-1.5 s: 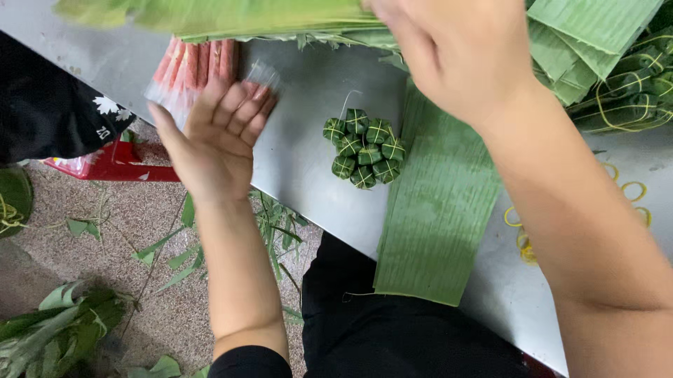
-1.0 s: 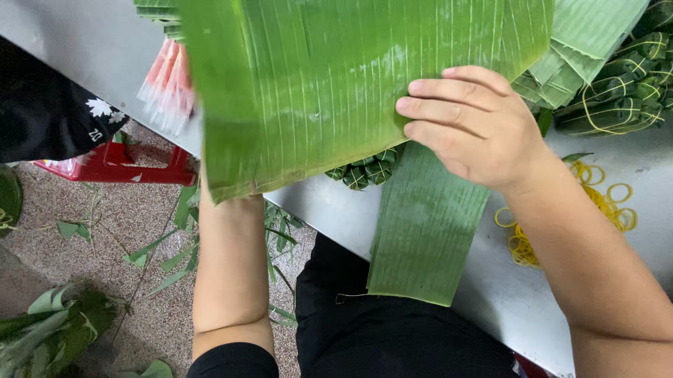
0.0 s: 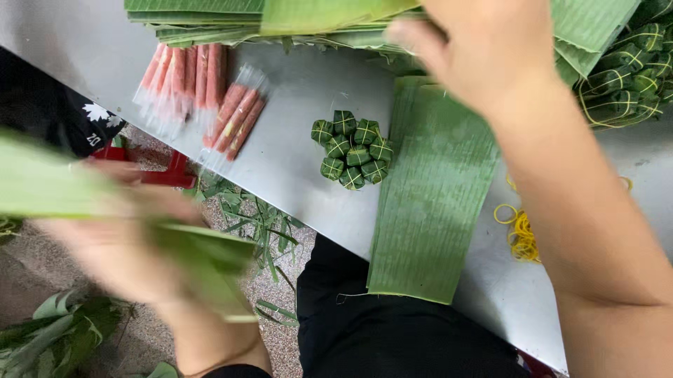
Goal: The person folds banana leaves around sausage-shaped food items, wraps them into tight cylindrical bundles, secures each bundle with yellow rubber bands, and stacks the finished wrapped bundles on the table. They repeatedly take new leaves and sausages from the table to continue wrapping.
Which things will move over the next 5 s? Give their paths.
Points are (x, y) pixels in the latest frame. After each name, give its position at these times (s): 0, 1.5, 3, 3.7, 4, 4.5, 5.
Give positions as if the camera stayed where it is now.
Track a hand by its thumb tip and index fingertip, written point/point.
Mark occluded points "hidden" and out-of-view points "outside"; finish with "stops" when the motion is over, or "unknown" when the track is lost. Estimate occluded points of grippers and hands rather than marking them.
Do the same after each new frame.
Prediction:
large yellow-green banana leaf: (331, 14) (296, 23) stops
pale torn banana leaf piece: (126, 215) (471, 171) (433, 192) (433, 179) (434, 169) (421, 191) (412, 225)
left hand: (131, 209)/(78, 202) (237, 135)/(232, 124) (407, 254)/(412, 228) (415, 217)/(420, 203) (414, 198)/(421, 183) (395, 294)/(406, 275) (394, 263)/(399, 249)
right hand: (401, 59)/(422, 17) (463, 229)/(455, 207) (431, 260)/(431, 234) (433, 228)/(437, 209) (444, 205)/(441, 186) (434, 227)/(428, 202) (422, 289)/(421, 242)

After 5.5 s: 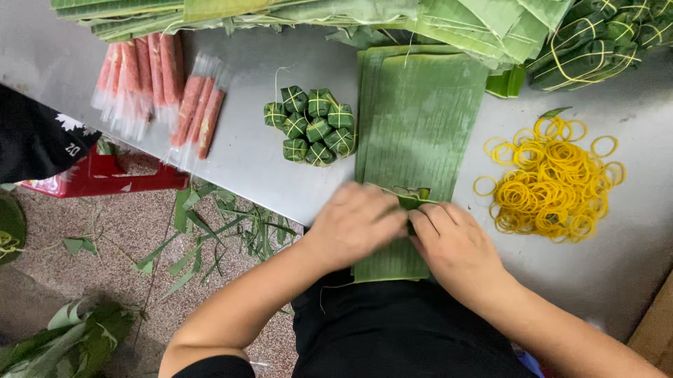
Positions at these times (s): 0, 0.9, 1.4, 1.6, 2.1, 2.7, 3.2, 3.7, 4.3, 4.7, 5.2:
dark green banana leaf wrapper: (413, 158) (413, 169) (413, 151) (412, 138) (410, 126) (407, 125) (390, 170) (356, 170) (402, 203) (401, 207) (384, 201)
cluster of upright leaf-wrapped bundles: (310, 125) (310, 125) (301, 113) (294, 93) stops
thin banana leaf strip: hidden hidden hidden hidden hidden hidden hidden (437, 195) (246, 340) hidden hidden
left hand: (396, 226)/(403, 208) (401, 197)/(400, 180) (395, 177)/(390, 158) (400, 159)/(396, 138) (399, 154)/(400, 126) (400, 146)/(396, 103) (387, 173)/(387, 149) (338, 161)/(354, 158) (404, 224)/(401, 168) (392, 231)/(406, 170) (396, 216)/(385, 161)
right hand: (414, 242)/(412, 216) (415, 200)/(418, 177) (418, 178)/(418, 152) (421, 165)/(419, 138) (421, 157)/(418, 126) (415, 145)/(420, 117) (431, 185)/(429, 161) (477, 209)/(479, 202) (389, 293)/(374, 258) (427, 209)/(427, 201) (546, 152)/(581, 126)

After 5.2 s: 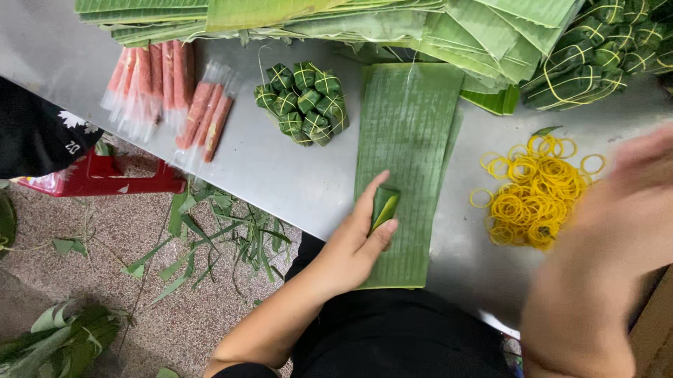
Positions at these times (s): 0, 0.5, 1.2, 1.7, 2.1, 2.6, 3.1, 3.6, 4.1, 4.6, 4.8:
dark green banana leaf wrapper: (384, 208) (377, 204) (407, 239) (412, 265) (399, 269) (424, 258) (424, 271) (408, 246) (398, 242) (376, 234) (401, 242)
yellow rubber band: hidden hidden hidden hidden hidden hidden hidden hidden (481, 200) (409, 216) (415, 203)
left hand: (393, 225)/(384, 171) (385, 220)/(382, 168) (390, 290)/(399, 184) (403, 266)/(422, 208) (388, 257)/(433, 262) (416, 295)/(426, 209) (416, 283)/(431, 245) (417, 286)/(404, 205) (397, 291)/(399, 199) (369, 287)/(394, 192) (397, 279)/(389, 195)
right hand: (539, 168)/(572, 144) (384, 265)/(380, 213) (410, 279)/(407, 221) (400, 276)/(401, 237) (398, 271)/(402, 255) (435, 229)/(424, 213) (433, 255)/(421, 249) (479, 205)/(479, 194) (483, 201)/(484, 194) (417, 219)/(413, 216) (425, 221)/(412, 227)

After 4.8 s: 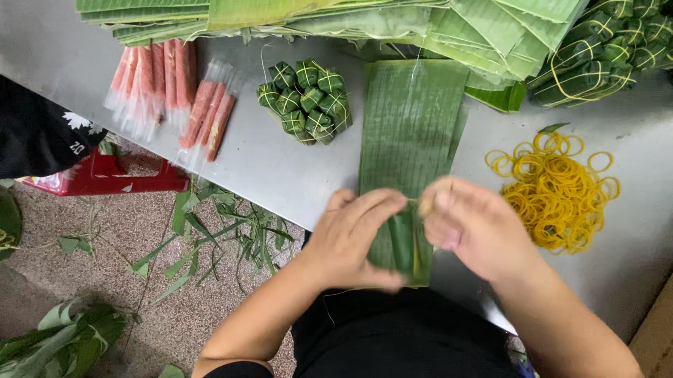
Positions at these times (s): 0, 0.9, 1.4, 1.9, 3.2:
dark green banana leaf wrapper: (405, 242) (375, 243) (399, 226) (382, 261) hidden
cluster of upright leaf-wrapped bundles: (305, 100) (305, 100) (305, 100) (305, 100) (329, 90)
yellow rubber band: (419, 202) (420, 214) (412, 231) (388, 258) hidden
left hand: (400, 278)/(392, 194) (406, 270)/(341, 213) (413, 269)/(393, 177) (374, 300)/(390, 209) (308, 167)/(302, 157)
right hand: (428, 220)/(415, 226) (451, 229)/(413, 191) (411, 259)/(393, 214) (397, 235)/(380, 221) (313, 148)/(293, 132)

